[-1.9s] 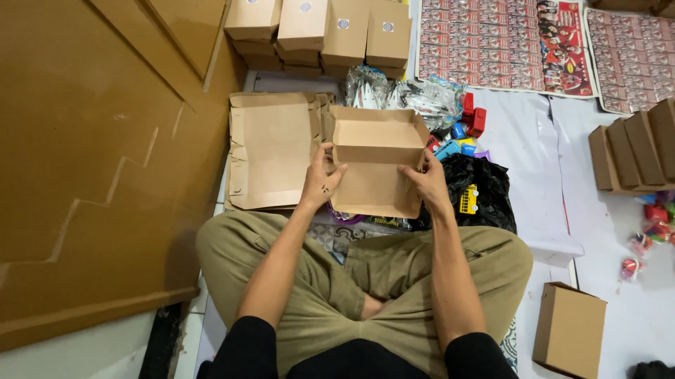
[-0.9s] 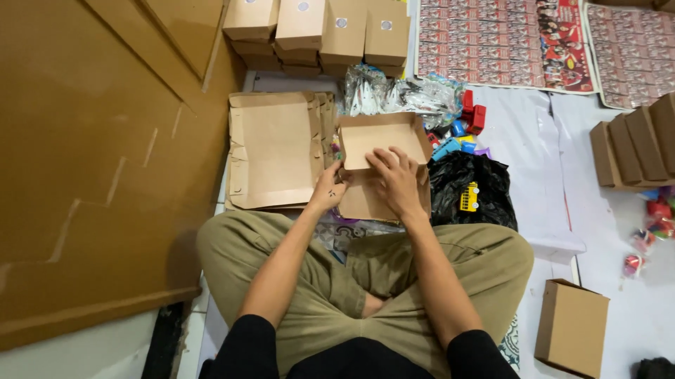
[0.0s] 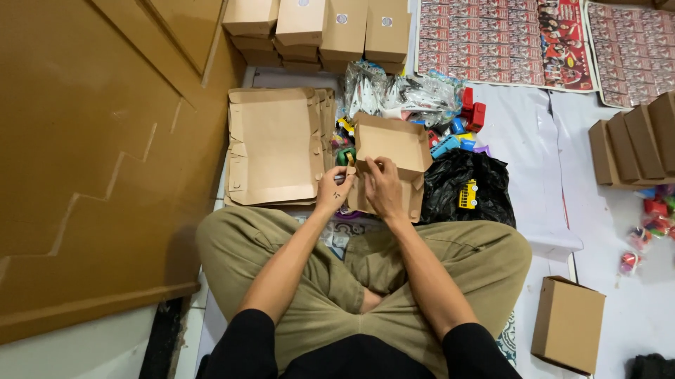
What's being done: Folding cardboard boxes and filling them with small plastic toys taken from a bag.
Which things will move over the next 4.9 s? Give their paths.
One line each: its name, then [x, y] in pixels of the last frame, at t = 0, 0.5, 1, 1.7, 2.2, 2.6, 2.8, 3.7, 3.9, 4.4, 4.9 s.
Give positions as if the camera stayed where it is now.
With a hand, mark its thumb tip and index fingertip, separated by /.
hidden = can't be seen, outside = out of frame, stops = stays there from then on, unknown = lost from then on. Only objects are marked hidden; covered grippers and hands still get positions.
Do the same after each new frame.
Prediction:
brown cardboard box with hinged lid: [390, 168] [390, 173] [393, 171] [393, 172] [392, 172] [389, 167] [388, 166] [382, 160] [383, 162] [380, 157] [366, 138]
left hand: [353, 177]/[351, 172] [354, 175]/[352, 172] [354, 169]/[352, 169] [354, 171]/[352, 173] [354, 172]/[352, 174] [353, 172]/[350, 173] [355, 171]/[353, 173] [345, 160]/[353, 154] [351, 160]/[354, 153] [348, 162]/[348, 150] [336, 155]/[322, 144]
right hand: [366, 175]/[366, 158] [361, 174]/[365, 167] [360, 173]/[360, 170] [360, 173]/[359, 174] [357, 173]/[358, 173] [356, 172]/[358, 170] [357, 172]/[359, 169] [355, 169]/[354, 169] [358, 168]/[356, 171] [350, 174]/[349, 167] [379, 159]/[371, 148]

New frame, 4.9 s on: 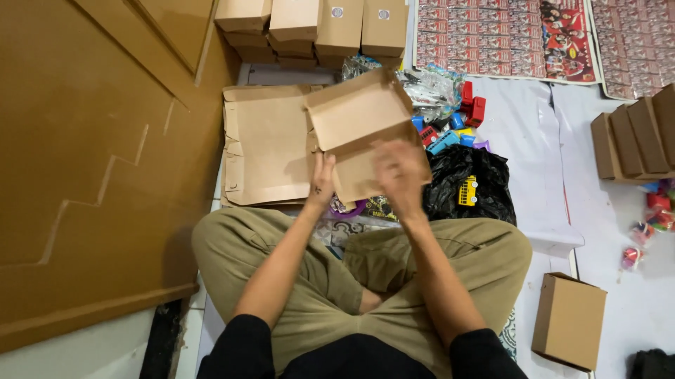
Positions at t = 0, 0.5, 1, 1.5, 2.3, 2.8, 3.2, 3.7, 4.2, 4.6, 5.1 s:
brown cardboard box with hinged lid: [366, 137] [358, 135] [366, 139] [320, 149] stops
left hand: [335, 154]/[321, 143] [320, 158]/[314, 137] [346, 155]/[349, 149] [352, 158]/[349, 159] [359, 163]/[357, 160] stops
right hand: [379, 158]/[371, 147] [404, 151]/[405, 134] [404, 152]/[406, 137] [362, 166]/[366, 163] [371, 160]/[371, 160] [369, 162]/[370, 162] [363, 164]/[367, 163] [362, 167]/[363, 166] [359, 166]/[361, 165] [357, 167]/[360, 164] [360, 166]/[365, 165]

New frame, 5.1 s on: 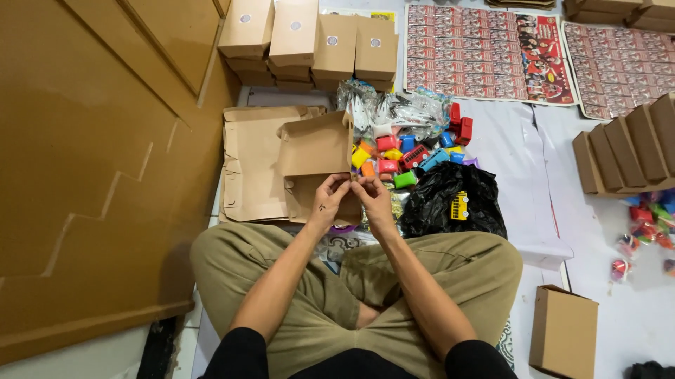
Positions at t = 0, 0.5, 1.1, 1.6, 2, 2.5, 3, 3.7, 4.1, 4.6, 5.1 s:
brown cardboard box with hinged lid: [316, 169] [318, 171] [319, 167] [314, 165] [311, 166] [325, 155] [358, 153] [356, 180] [348, 182] [369, 205] [362, 205]
left hand: [352, 181]/[351, 174] [352, 181]/[351, 173] [348, 176]/[352, 171] [346, 171]/[343, 177] [352, 177]/[345, 188] [360, 189]/[359, 197] [365, 199]/[361, 201] [312, 161]/[295, 138] [302, 167]/[288, 150] [332, 180]/[332, 155] [329, 170]/[331, 161]
right hand: [352, 183]/[357, 182] [354, 182]/[355, 180] [352, 184]/[353, 176] [351, 182]/[350, 171] [367, 177]/[349, 167] [354, 185]/[370, 164] [371, 178]/[379, 170] [389, 176]/[392, 182] [398, 161]/[411, 143] [328, 162]/[327, 147] [344, 152]/[346, 142]

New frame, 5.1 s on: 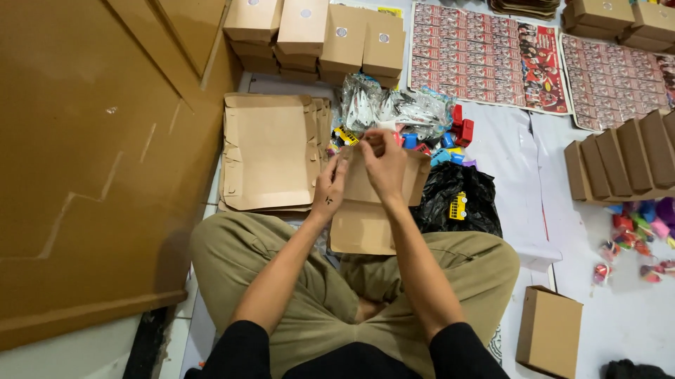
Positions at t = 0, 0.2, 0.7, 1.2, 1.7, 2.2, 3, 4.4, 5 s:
left hand: [345, 162]/[346, 153] [350, 164]/[349, 156] [360, 168]/[360, 168] [364, 171]/[363, 166] [357, 167]/[358, 166] [357, 169]/[355, 166] [356, 168]/[354, 168] stops
right hand: [360, 145]/[363, 135] [360, 164]/[368, 159] [369, 172]/[381, 167] [368, 172]/[383, 170] [369, 171]/[377, 170] [366, 172]/[381, 168] [367, 173]/[382, 169] [363, 175]/[367, 170] [363, 174]/[363, 172]

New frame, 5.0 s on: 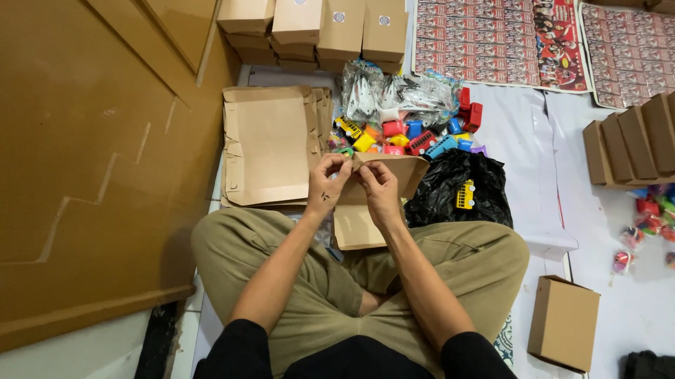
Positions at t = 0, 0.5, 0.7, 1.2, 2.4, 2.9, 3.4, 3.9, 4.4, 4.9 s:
brown cardboard box with hinged lid: [377, 200] [376, 199] [377, 200] [377, 196] [375, 167] [373, 165] [375, 177] [377, 174] [373, 173] [376, 169]
left hand: [352, 163]/[351, 165] [352, 162]/[351, 164] [353, 163]/[351, 165] [354, 165]/[357, 156] [337, 155]/[338, 144] [335, 154]/[337, 143] [337, 153]/[343, 147] [326, 153]/[334, 138] [318, 154]/[326, 139] [307, 149]/[326, 132]
right hand: [361, 166]/[361, 164] [361, 166]/[360, 168] [360, 167]/[360, 169] [364, 165]/[361, 165] [346, 149]/[345, 145] [346, 147]/[344, 145] [345, 156]/[348, 149] [338, 157]/[335, 156] [328, 155]/[331, 151] [322, 175]/[315, 155]

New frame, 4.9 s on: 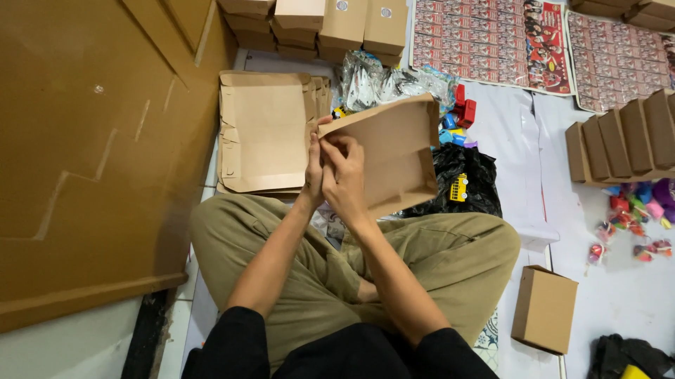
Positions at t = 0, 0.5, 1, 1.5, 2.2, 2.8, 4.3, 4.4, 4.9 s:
brown cardboard box with hinged lid: [382, 157] [364, 179] [362, 190] [363, 188] [356, 191] [363, 179] [368, 177] stops
left hand: [313, 135]/[332, 119] [312, 132]/[314, 117] [330, 151]/[329, 124] [320, 150]/[324, 126] [401, 153]/[393, 146] [398, 155]/[396, 156] stops
right hand: [328, 161]/[323, 140] [389, 158]/[380, 140] [402, 160]/[411, 133] [405, 159]/[412, 150] [401, 159]/[405, 151] [407, 155]/[407, 154] [411, 154]/[411, 151] [412, 153]/[411, 150] [406, 154]/[411, 151]

